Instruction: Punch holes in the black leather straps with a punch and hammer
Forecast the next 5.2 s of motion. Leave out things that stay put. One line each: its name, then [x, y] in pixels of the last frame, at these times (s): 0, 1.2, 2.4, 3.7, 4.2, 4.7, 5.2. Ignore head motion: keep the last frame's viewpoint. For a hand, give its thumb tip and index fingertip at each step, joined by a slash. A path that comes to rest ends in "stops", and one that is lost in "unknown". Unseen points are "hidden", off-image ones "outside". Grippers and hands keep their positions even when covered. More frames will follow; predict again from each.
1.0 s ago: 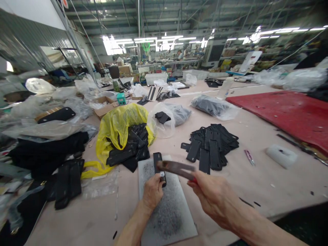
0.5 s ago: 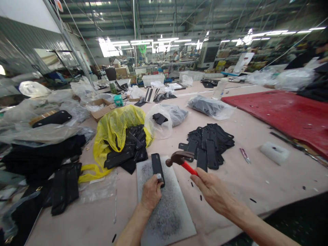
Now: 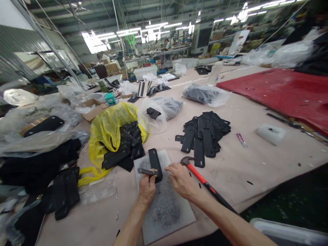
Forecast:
claw hammer with red and black handle: [204, 182] [204, 182] [204, 182] [197, 174] [181, 186] [183, 177] [197, 187]
metal hole punch: [148, 172] [151, 171] [156, 173] [160, 174] [160, 174] [159, 175] [153, 174]
left hand: [154, 175]/[157, 171] [153, 175]/[156, 171] [158, 176]/[160, 172] [159, 178]/[161, 176] [158, 178]/[161, 178] [158, 178]/[161, 176] [155, 176]/[158, 173]
right hand: [173, 176]/[166, 171] [164, 172]/[162, 174] [167, 173]/[162, 173] [194, 169]/[195, 174] [185, 178]/[185, 180] [186, 173]/[190, 179] [192, 174]/[190, 174]

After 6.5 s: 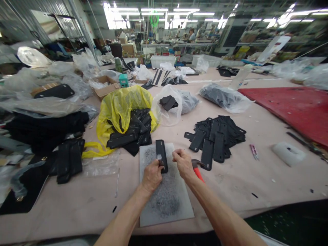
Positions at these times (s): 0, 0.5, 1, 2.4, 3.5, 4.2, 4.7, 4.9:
metal hole punch: [160, 161] [154, 159] [150, 157] [145, 165] [135, 179] [137, 180] [140, 180] [142, 179]
black leather strap: [162, 155] [162, 155] [162, 155] [178, 151] [197, 141] stops
left hand: [159, 166]/[163, 164] [158, 164]/[161, 161] [156, 162]/[157, 160] [149, 168]/[152, 165] [143, 178]/[143, 174] [145, 178]/[145, 174] [145, 180]/[147, 176] [146, 180]/[149, 176]
right hand: [173, 155]/[171, 157] [212, 181]/[208, 181] [233, 202]/[226, 200] [177, 149]/[177, 151] [167, 208]/[168, 181] [163, 186]/[165, 167] [162, 190]/[165, 171] [162, 185]/[162, 169]

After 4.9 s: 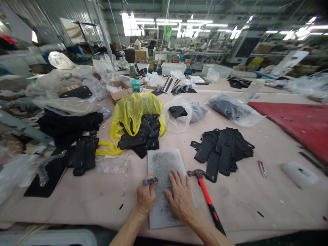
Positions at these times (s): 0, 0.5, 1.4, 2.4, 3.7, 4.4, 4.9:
metal hole punch: [150, 181] [151, 179] [148, 178] [152, 159] [148, 172] [149, 172] [146, 171]
black leather strap: hidden hidden hidden hidden [130, 143] [135, 146] [169, 182]
left hand: [153, 182]/[156, 178] [153, 181]/[156, 177] [153, 179]/[155, 175] [157, 163]/[158, 161] [153, 176]/[155, 173] stops
right hand: [167, 189]/[168, 173] [164, 197]/[161, 178] [167, 225]/[167, 196] [161, 172]/[163, 158] [159, 158]/[157, 151] [149, 149]/[147, 143] [176, 193]/[175, 180]

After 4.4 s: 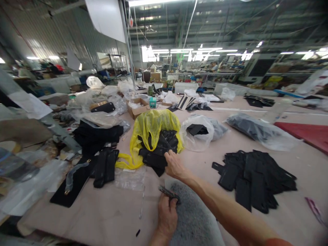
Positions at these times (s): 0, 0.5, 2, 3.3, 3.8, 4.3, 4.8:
claw hammer with red and black handle: [249, 242] [249, 242] [249, 242] [283, 205] outside [253, 207] [244, 218]
metal hole punch: [169, 194] [166, 192] [182, 185] [188, 185] [189, 185] stops
black leather strap: [155, 162] [193, 211] [193, 217] [191, 221] stops
left hand: [173, 199]/[175, 197] [175, 197]/[175, 195] [188, 190]/[190, 189] [186, 192]/[190, 191] [186, 192]/[190, 192] [186, 192]/[190, 192] [190, 193]/[192, 190]
right hand: [169, 167]/[167, 161] [202, 227]/[200, 210] [198, 238]/[197, 217] [272, 205]/[269, 214] [312, 190]/[297, 194] [270, 203]/[264, 213] [242, 209]/[242, 220]

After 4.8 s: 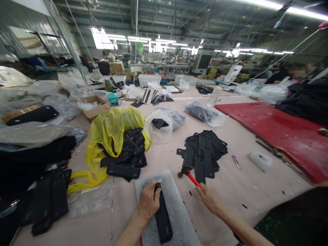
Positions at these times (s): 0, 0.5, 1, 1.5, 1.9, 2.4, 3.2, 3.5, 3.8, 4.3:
claw hammer with red and black handle: [200, 189] [207, 198] [207, 198] [207, 198] [207, 198] [207, 198] [207, 203] [206, 201] [205, 198] [210, 191]
metal hole punch: [158, 183] [146, 174] [145, 191] [148, 191] [147, 191] [153, 193] [155, 189] [156, 189] stops
black leather strap: [162, 214] [161, 209] [155, 189] [153, 184] stops
left hand: [159, 189]/[160, 185] [152, 179]/[153, 181] [154, 193]/[154, 190] [156, 195]/[156, 191] [155, 195]/[156, 191] [158, 196]/[159, 192] [159, 195]/[160, 192] [158, 196]/[160, 194] stops
right hand: [198, 184]/[199, 192] [162, 244]/[159, 203] [157, 219]/[156, 184] [160, 207]/[157, 183] [160, 204]/[157, 182] [160, 203]/[158, 182] [207, 207]/[208, 206] [204, 194]/[206, 203] [208, 201]/[213, 208] [210, 206]/[216, 213]

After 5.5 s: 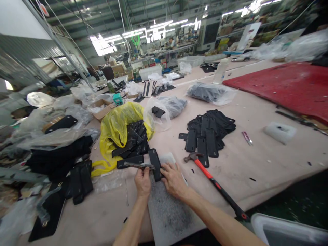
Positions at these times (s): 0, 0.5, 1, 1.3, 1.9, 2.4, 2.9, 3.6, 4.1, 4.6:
metal hole punch: [139, 165] [143, 171] [148, 173] [148, 173] [145, 175] [137, 175] [145, 182] [148, 168] [151, 169] [156, 166]
black leather strap: [155, 165] [156, 165] [191, 129] [199, 133] stops
black leather strap: [130, 161] [130, 161] [130, 161] [130, 164] [165, 175] [177, 180] [163, 190] stops
left hand: [148, 168]/[149, 168] [150, 173]/[152, 171] [151, 175]/[153, 172] [151, 177]/[154, 174] [150, 175]/[152, 172] [146, 174]/[146, 173] [152, 182]/[153, 180] [155, 170]/[156, 168] [157, 171]/[159, 168] [159, 171]/[160, 169]
right hand: [164, 180]/[159, 173] [155, 160]/[156, 154] [182, 129]/[184, 125] [139, 161]/[139, 158] [174, 182]/[171, 176] [191, 170]/[185, 174] [160, 176]/[155, 166] [165, 193]/[160, 179] [166, 192]/[161, 179] [184, 183]/[180, 172]

